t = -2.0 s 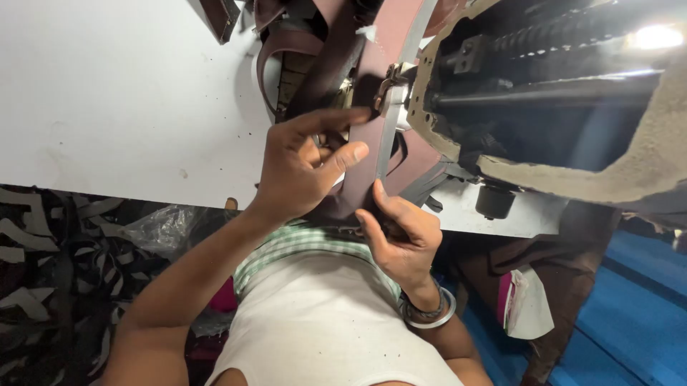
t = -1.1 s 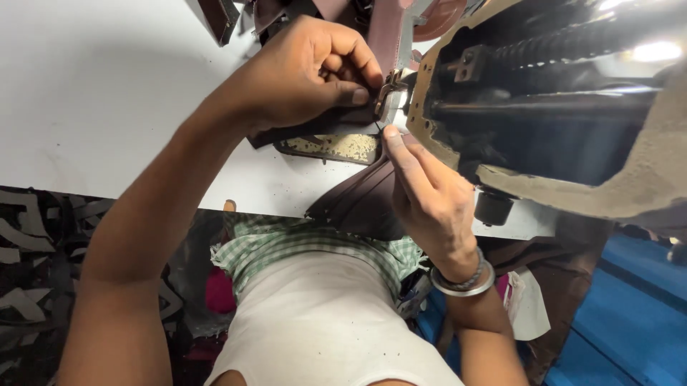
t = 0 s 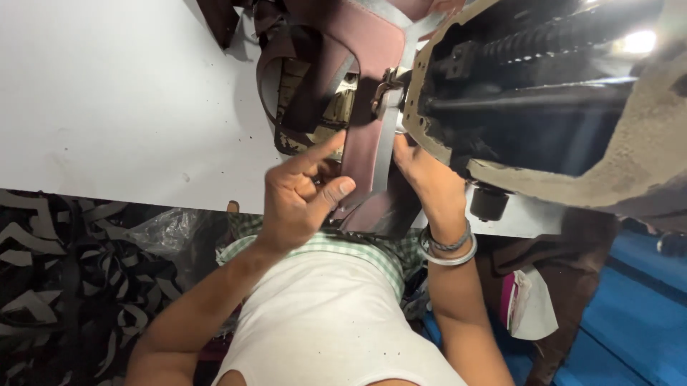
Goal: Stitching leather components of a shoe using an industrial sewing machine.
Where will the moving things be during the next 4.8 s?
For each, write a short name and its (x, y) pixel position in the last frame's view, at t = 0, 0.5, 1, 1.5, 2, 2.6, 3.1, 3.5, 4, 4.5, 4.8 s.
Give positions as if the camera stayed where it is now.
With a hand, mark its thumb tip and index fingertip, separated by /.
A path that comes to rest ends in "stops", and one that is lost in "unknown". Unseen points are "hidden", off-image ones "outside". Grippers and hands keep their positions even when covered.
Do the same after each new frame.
maroon L-shaped leather piece: (370, 80) (385, 51) (397, 25) hidden hidden hidden hidden hidden hidden hidden hidden
maroon L-shaped leather piece: (395, 204) (374, 220) (351, 192) (363, 164) (363, 114) (362, 107) (369, 71) (375, 55) (381, 38) hidden hidden
maroon L-shaped leather piece: hidden hidden hidden hidden hidden hidden hidden (412, 200) (359, 209) (356, 183) (359, 153)
left hand: (349, 184)/(342, 135) (358, 125)/(355, 70) (360, 119)/(351, 62) (350, 165)/(338, 155) (365, 98)/(371, 86) (356, 142)/(352, 110) (348, 194)/(340, 145) (350, 146)/(345, 91) (356, 129)/(347, 77) (352, 165)/(343, 160) (348, 154)/(347, 140)
right hand: (409, 126)/(409, 115) (373, 222)/(401, 185) (353, 192)/(374, 158) (372, 188)/(371, 175) (409, 165)/(387, 129) (358, 185)/(374, 160) (412, 140)/(425, 127) (384, 219)/(428, 186) (359, 184)/(385, 148) (359, 200)/(372, 178) (369, 176)/(374, 158)

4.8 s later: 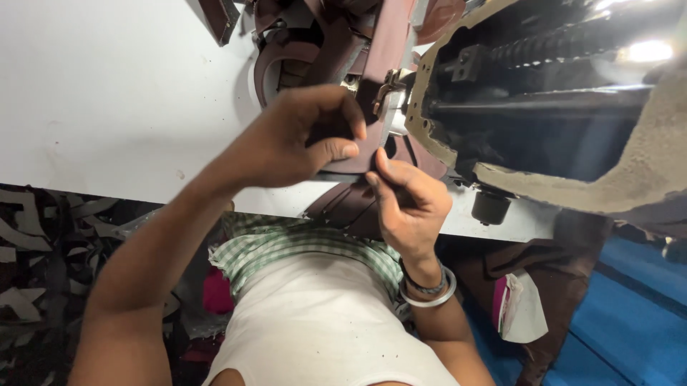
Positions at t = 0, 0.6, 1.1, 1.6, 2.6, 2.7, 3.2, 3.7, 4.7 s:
maroon L-shaped leather piece: (365, 150) (369, 111) (363, 113) (377, 75) (394, 37) (395, 33) hidden hidden hidden
maroon L-shaped leather piece: hidden hidden hidden (401, 204) (365, 204) (363, 199) (371, 175) (373, 120) (374, 93)
left hand: (354, 151)/(354, 137) (364, 105)/(363, 88) (357, 186)/(338, 134) (353, 182)/(345, 134) (368, 118)/(358, 68) (366, 116)/(351, 54) (354, 170)/(353, 164) (366, 106)/(369, 88) (354, 205)/(342, 152)
right hand: (373, 174)/(378, 156) (418, 167)/(400, 117) (377, 197)/(381, 186) (412, 155)/(424, 140) (363, 187)/(389, 148) (359, 191)/(382, 155) (371, 197)/(373, 183) (399, 153)/(392, 134) (402, 144)/(419, 129)

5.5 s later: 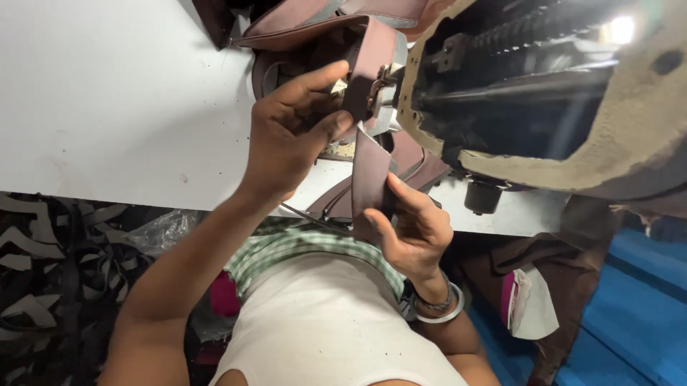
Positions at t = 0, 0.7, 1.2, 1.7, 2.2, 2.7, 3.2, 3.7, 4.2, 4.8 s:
maroon L-shaped leather piece: (367, 209) (364, 198) (359, 201) (348, 188) (356, 144) (360, 105) (355, 99) (361, 61) (366, 48) (397, 15)
maroon L-shaped leather piece: hidden hidden hidden hidden hidden hidden hidden (396, 169) (358, 204) (344, 184)
left hand: (347, 119)/(344, 66) (357, 164)/(356, 133) (355, 153)/(354, 118) (352, 147)/(348, 120) (346, 140)/(346, 119) (356, 95)/(367, 80) (348, 153)/(335, 106) (343, 171)/(334, 120) (336, 116)/(340, 75) (345, 163)/(341, 139)
right hand: (369, 212)/(395, 176) (361, 192)/(383, 152) (361, 181)/(382, 140) (351, 205)/(367, 175) (370, 166)/(369, 147) (414, 162)/(388, 113) (345, 205)/(357, 186) (408, 141)/(423, 117) (358, 188)/(378, 149) (348, 201)/(359, 176)

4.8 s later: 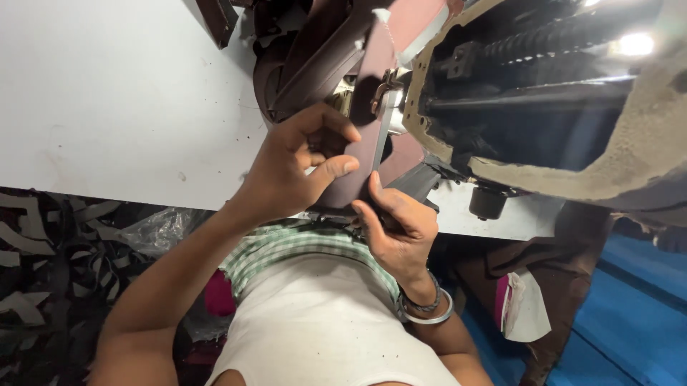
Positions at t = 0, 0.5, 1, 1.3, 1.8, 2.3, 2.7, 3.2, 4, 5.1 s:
maroon L-shaped leather piece: (352, 184) (364, 131) (367, 101) (365, 103) (365, 69) (381, 42) (380, 35) (386, 8) hidden hidden
maroon L-shaped leather piece: hidden hidden hidden hidden (390, 201) (372, 207) (366, 198) (350, 185) (360, 117) (365, 84)
left hand: (354, 163)/(351, 139) (355, 123)/(362, 98) (362, 114)/(363, 93) (357, 146)/(345, 104) (350, 179)/(342, 127) (357, 117)/(355, 68) (357, 134)/(347, 81) (355, 148)/(342, 143) (365, 105)/(364, 89) (348, 196)/(339, 143)
right hand: (355, 201)/(367, 176) (381, 159)/(382, 139) (406, 158)/(399, 114) (351, 194)/(371, 167) (397, 145)/(408, 126) (370, 215)/(397, 182) (364, 188)/(385, 153) (352, 206)/(362, 188) (400, 163)/(385, 133) (394, 130)/(401, 129)

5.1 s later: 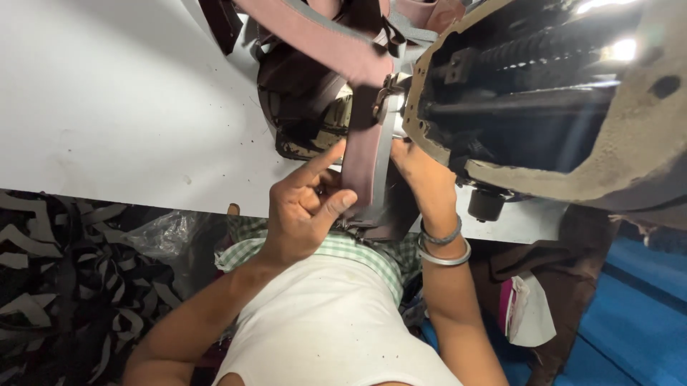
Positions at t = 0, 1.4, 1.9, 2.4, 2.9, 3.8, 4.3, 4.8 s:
maroon L-shaped leather piece: (366, 86) (401, 49) (401, 49) hidden hidden hidden hidden hidden
maroon L-shaped leather piece: (397, 204) (369, 218) (358, 199) (364, 148) (369, 109) (377, 79) (386, 57) (386, 47)
maroon L-shaped leather piece: hidden hidden hidden hidden hidden (395, 201) (406, 207) (364, 225)
left hand: (350, 198)/(341, 145) (357, 173)/(359, 148) (358, 154)/(353, 140) (355, 142)/(352, 126) (363, 102)/(370, 82) (351, 192)/(343, 143) (359, 134)/(355, 83) (351, 185)/(335, 132)
right hand: (396, 132)/(402, 132) (370, 200)/(387, 166) (360, 210)/(376, 180) (377, 172)/(376, 155) (419, 163)/(397, 119) (399, 130)/(410, 124) (401, 216)/(437, 185) (368, 219)/(390, 181)

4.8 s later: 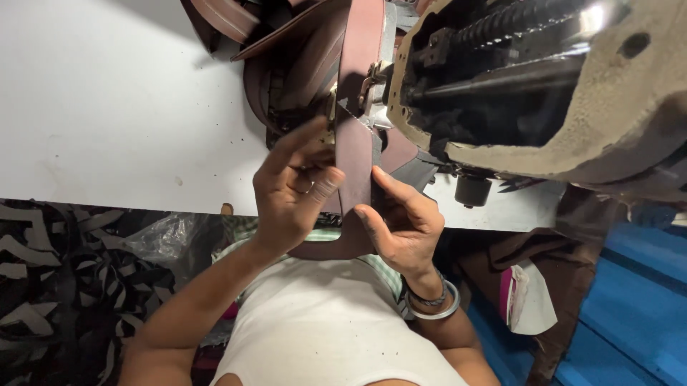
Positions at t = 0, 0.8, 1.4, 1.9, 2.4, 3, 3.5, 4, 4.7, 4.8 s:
maroon L-shaped leather piece: (354, 214) (342, 192) (351, 143) (354, 107) (356, 98) (362, 50) (356, 28) (353, 35) stops
stack of maroon leather pieces: (397, 166) (397, 166) (397, 166) (397, 166) (397, 166) (397, 166) (397, 166) (397, 166) (403, 192) (387, 187)
tangled bunch of maroon leather strips: (295, 54) (295, 54) (295, 54) (295, 54) (295, 54) (295, 54) (275, 9) hidden hidden hidden
left hand: (339, 174)/(321, 121) (343, 143)/(343, 115) (339, 141)/(342, 123) (349, 97)/(362, 82) (351, 157)/(337, 112) (344, 143)/(338, 86) (335, 59)/(336, 27) (299, 7)/outside (402, 175)/(389, 141) (396, 165)/(373, 126)
right hand: (358, 208)/(378, 170) (344, 204)/(363, 172) (362, 167)/(359, 147) (410, 163)/(386, 113) (352, 193)/(365, 166) (375, 195)/(375, 178) (419, 188)/(421, 176) (452, 199)/(462, 184) (413, 191)/(416, 173) (392, 194)/(389, 185)

